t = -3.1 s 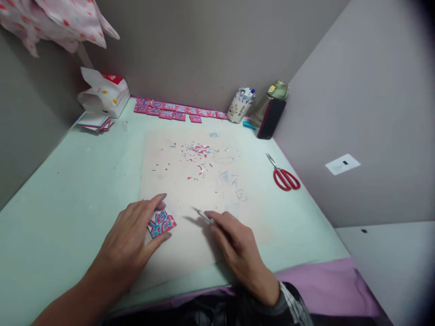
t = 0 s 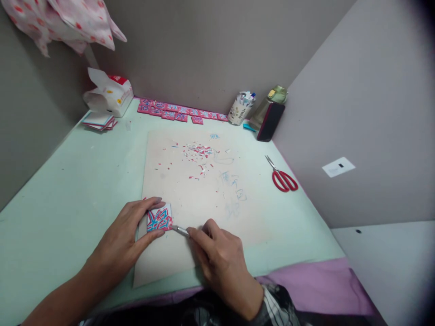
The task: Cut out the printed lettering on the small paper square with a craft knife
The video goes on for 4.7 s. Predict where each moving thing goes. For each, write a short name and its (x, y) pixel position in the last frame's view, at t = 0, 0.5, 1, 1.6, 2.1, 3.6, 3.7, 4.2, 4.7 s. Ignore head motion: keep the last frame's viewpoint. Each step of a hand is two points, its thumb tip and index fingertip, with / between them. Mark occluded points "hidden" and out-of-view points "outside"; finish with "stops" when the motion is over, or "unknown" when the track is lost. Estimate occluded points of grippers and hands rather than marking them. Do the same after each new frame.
right hand: (198, 238)/(187, 232) (195, 239)/(187, 232) (199, 240)/(188, 229) (196, 247)/(184, 229) (198, 249)/(184, 228) (198, 245)/(188, 230) (197, 246)/(186, 231) (195, 246)/(185, 230) (194, 248)/(183, 228)

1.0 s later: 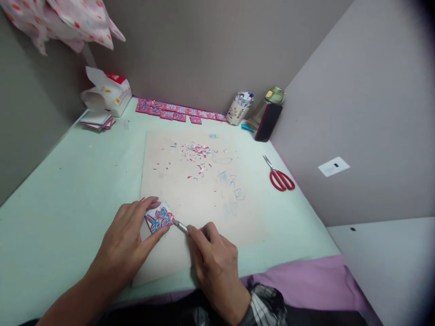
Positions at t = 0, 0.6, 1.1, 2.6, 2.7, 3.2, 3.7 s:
right hand: (198, 239)/(187, 228) (195, 246)/(183, 228) (197, 248)/(183, 227) (197, 243)/(186, 229) (196, 244)/(185, 230) (194, 245)/(184, 228) (192, 246)/(182, 227)

